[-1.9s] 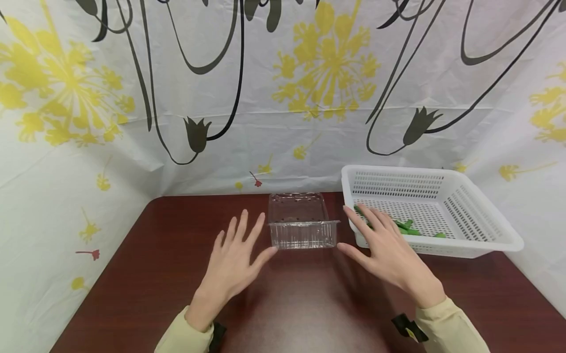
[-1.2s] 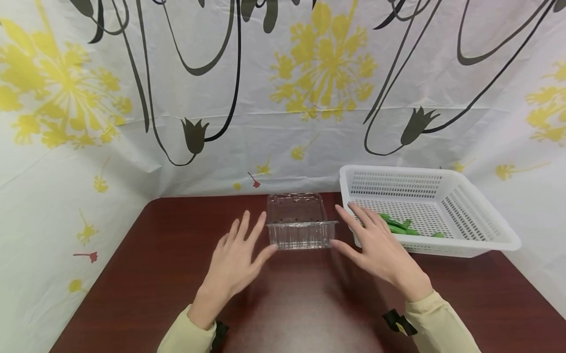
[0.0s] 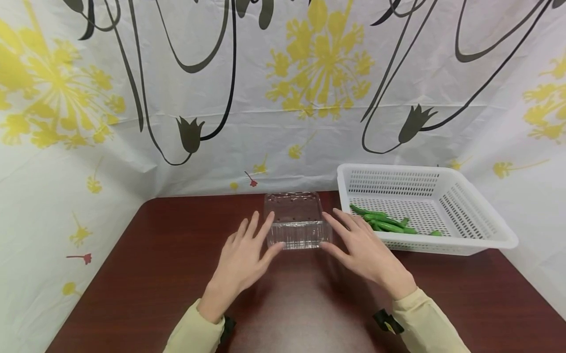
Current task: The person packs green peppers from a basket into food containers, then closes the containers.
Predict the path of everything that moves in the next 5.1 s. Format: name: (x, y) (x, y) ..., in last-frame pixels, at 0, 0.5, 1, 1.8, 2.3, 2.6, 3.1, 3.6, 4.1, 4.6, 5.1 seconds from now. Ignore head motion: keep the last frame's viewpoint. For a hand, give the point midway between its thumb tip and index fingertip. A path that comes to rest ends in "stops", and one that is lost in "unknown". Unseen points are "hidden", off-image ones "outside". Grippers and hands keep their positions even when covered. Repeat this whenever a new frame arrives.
clear plastic clamshell container: (296, 222) (295, 222) (295, 225) (296, 227) (296, 228) (296, 229) (295, 230) (294, 231) stops
left hand: (283, 228) (285, 229) (281, 233) (278, 237) (276, 238) (273, 238) (270, 239) (268, 241) stops
right hand: (328, 228) (325, 231) (324, 232) (326, 238) (326, 244) (326, 246) (326, 252) (325, 256) (325, 261) (324, 266) (325, 275)

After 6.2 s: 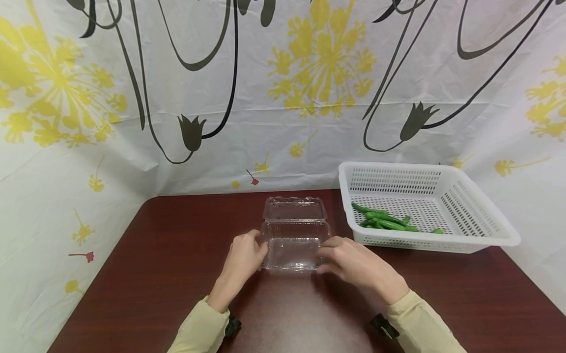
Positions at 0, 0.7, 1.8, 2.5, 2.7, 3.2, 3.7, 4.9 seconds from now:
right hand: (323, 267) (323, 240) (342, 225) (349, 221) (351, 220) (356, 218) (360, 216) (369, 217)

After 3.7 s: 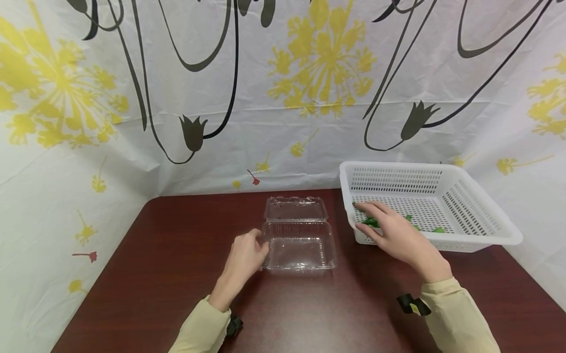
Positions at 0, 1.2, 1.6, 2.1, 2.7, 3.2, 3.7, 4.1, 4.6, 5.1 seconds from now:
right hand: (361, 216) (370, 216) (374, 214) (377, 215) (383, 212) (386, 211) (391, 212) (392, 215) (393, 221) (394, 224)

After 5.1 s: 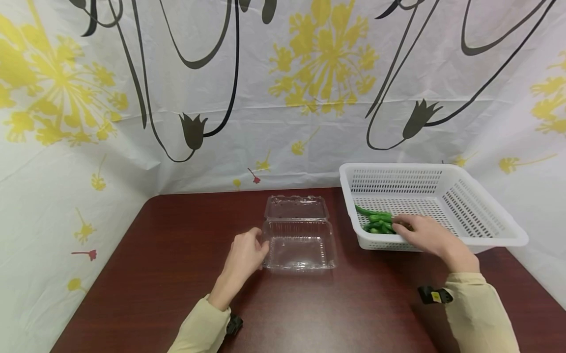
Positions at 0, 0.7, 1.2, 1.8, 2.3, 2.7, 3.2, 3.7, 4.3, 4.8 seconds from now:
green pepper: (389, 226) (392, 222) (394, 222) (394, 223) (396, 224) (397, 224) (397, 219) (397, 211) (393, 204) (386, 204)
right hand: (396, 224) (398, 228) (401, 228) (401, 228) (402, 229) (403, 224) (404, 218) (405, 211) (402, 204) (394, 204)

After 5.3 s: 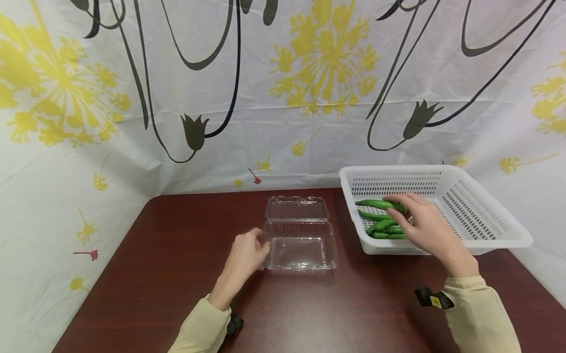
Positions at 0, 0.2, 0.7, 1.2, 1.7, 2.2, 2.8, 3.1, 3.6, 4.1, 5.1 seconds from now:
green pepper: (380, 204) (377, 204) (371, 206) (363, 209) (355, 213) (346, 217) (336, 222) (332, 224) (326, 228) (320, 234) (311, 247)
right hand: (390, 206) (388, 206) (383, 208) (374, 211) (366, 214) (357, 219) (348, 223) (344, 225) (337, 229) (332, 234) (321, 249)

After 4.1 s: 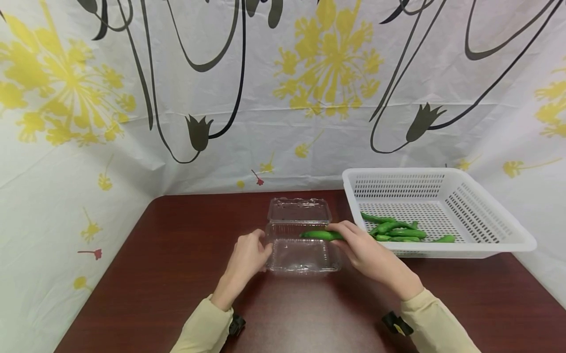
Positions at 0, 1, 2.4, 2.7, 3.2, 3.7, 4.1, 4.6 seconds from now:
green pepper: (323, 235) (313, 248) (307, 263) (306, 264) (302, 264) stops
right hand: (334, 236) (324, 250) (314, 263) stops

